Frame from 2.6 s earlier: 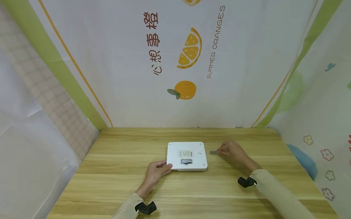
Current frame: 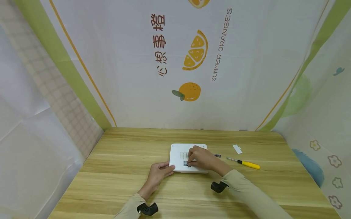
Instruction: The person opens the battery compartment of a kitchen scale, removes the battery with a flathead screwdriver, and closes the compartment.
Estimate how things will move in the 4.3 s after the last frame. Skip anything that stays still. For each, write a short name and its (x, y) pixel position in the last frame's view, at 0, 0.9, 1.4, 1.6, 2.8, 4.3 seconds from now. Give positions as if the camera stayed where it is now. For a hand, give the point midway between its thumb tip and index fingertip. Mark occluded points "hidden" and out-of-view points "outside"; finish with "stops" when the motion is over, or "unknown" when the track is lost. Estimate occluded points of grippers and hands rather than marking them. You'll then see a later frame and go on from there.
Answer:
small blue battery: (188, 164) (196, 156) (213, 154) (216, 155) (217, 161) (217, 161)
right hand: (185, 166) (193, 158) (211, 156) (214, 157) (218, 153) (238, 147)

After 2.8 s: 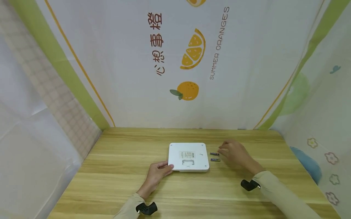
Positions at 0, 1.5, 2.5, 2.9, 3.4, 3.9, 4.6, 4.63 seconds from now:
white battery cover: hidden (236, 147) (230, 135) (210, 140) (194, 157) (186, 162) stops
right hand: (217, 152) (236, 146) (229, 138) (210, 144) (192, 157) (186, 165) stops

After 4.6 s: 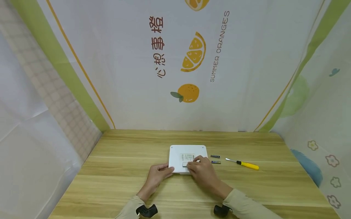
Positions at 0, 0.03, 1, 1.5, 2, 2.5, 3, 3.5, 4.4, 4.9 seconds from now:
white kitchen scale: (189, 159) (189, 159) (189, 159) (189, 159) (189, 159) (188, 159) (189, 154) (189, 152) (192, 157) (193, 166)
right hand: (184, 168) (184, 168) (191, 166) (206, 164) (203, 168) (203, 168) (204, 164) (204, 162) (209, 160) (209, 160)

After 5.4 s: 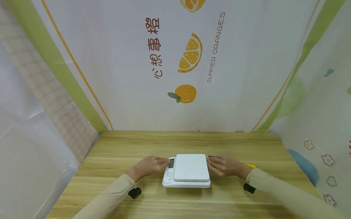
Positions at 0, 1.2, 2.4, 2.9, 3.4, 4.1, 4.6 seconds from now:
left hand: (165, 162) (163, 166) (163, 169) (165, 165) (167, 168) (162, 173) (162, 184)
right hand: (206, 164) (205, 169) (205, 172) (210, 176) (202, 193) (203, 182) (200, 165)

